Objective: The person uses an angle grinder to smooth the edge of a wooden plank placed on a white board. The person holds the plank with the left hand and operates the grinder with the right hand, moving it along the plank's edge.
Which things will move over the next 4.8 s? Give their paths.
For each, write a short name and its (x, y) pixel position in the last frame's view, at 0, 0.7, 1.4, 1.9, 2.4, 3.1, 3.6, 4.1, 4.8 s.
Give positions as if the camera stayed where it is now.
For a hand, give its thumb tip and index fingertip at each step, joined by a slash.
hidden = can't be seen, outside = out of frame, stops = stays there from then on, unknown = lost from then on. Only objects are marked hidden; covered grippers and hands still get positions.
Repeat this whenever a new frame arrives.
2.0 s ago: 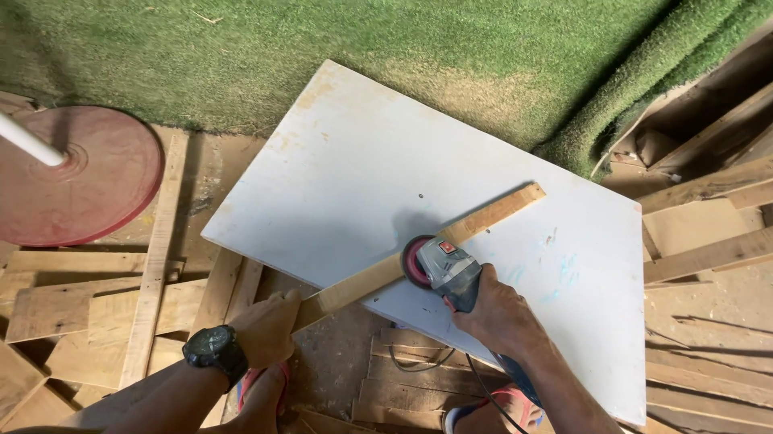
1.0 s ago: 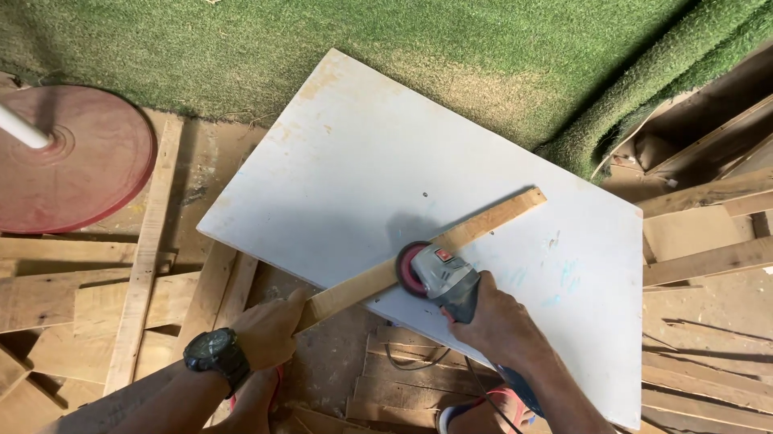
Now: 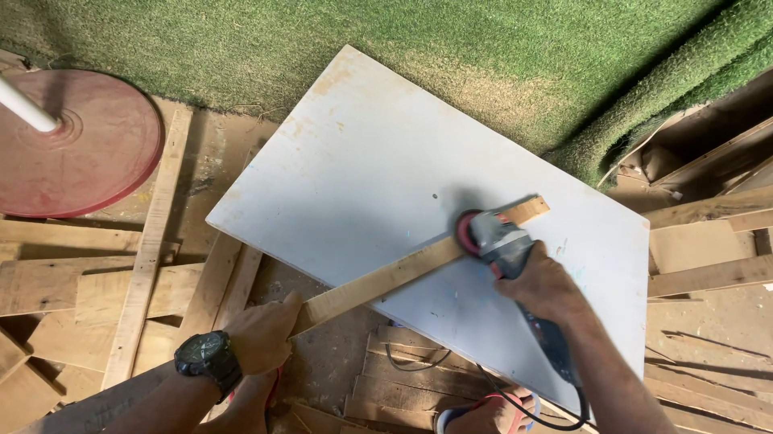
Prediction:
narrow wooden plank: (350, 295) (347, 298) (349, 298) (351, 297) (357, 296) (351, 296) (358, 321) (365, 315) (359, 313)
blue corded angle grinder: (525, 278) (484, 289) (578, 260) (527, 276) (588, 255) (585, 276) (572, 293) (586, 311) (610, 295)
left hand: (286, 338)/(293, 323) (288, 338)/(294, 323) (286, 337)/(292, 328) (288, 335)/(292, 328) (292, 335)/(294, 329) (288, 336)/(292, 328) (303, 347)/(307, 336) (292, 351)/(302, 340) (296, 348)/(301, 338)
right hand: (490, 275)/(527, 264) (453, 292)/(490, 276) (547, 257)/(579, 245) (498, 273)/(530, 261) (556, 248)/(597, 237) (554, 272)/(594, 261) (544, 288)/(576, 277) (554, 302)/(587, 293) (579, 286)/(620, 279)

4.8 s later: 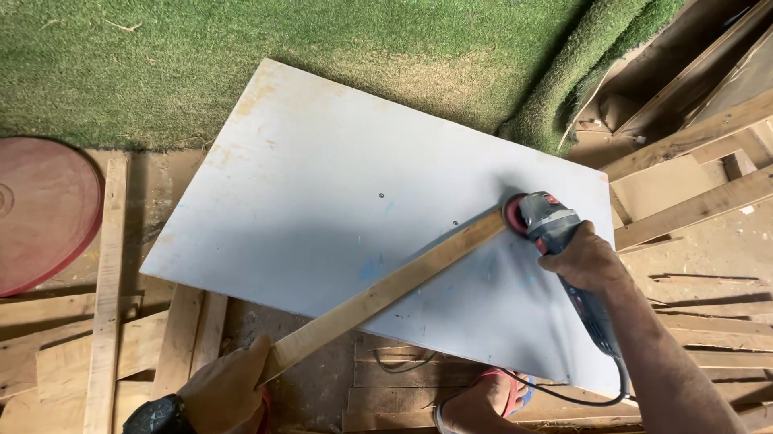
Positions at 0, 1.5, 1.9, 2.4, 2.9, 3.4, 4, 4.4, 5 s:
blue corded angle grinder: (568, 259) (562, 243) (521, 272) (569, 244) (533, 255) (538, 256) (569, 244) (567, 252) (535, 294)
left hand: (263, 380)/(266, 369) (266, 378)/(264, 366) (265, 376)/(265, 368) (263, 377)/(264, 367) (269, 376)/(264, 365) (269, 371)/(262, 364) (268, 372)/(261, 354) (268, 365)/(263, 366) (268, 375)/(264, 370)
right hand: (535, 256)/(576, 241) (531, 242)/(571, 225) (493, 274)/(521, 253) (538, 246)/(578, 223) (501, 261)/(529, 236) (506, 263)/(532, 237) (536, 247)/(556, 231) (537, 251)/(559, 242) (501, 295)/(532, 273)

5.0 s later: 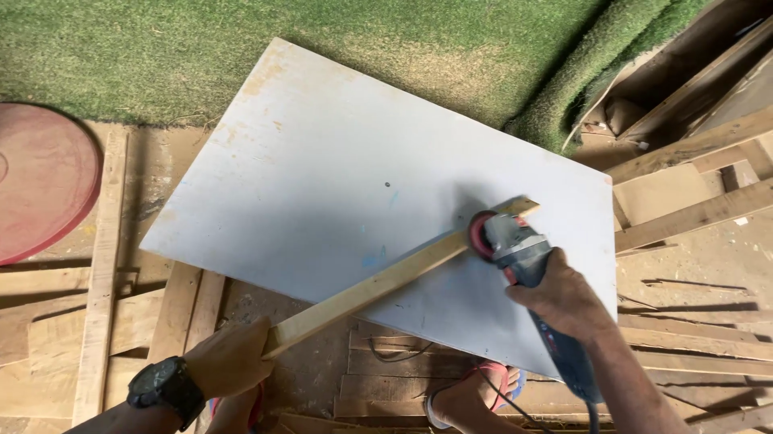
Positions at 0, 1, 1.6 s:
blue corded angle grinder: (540, 291) (589, 248) (506, 302)
right hand: (506, 290)/(537, 270) (559, 242)/(566, 234) (477, 305)/(505, 284)

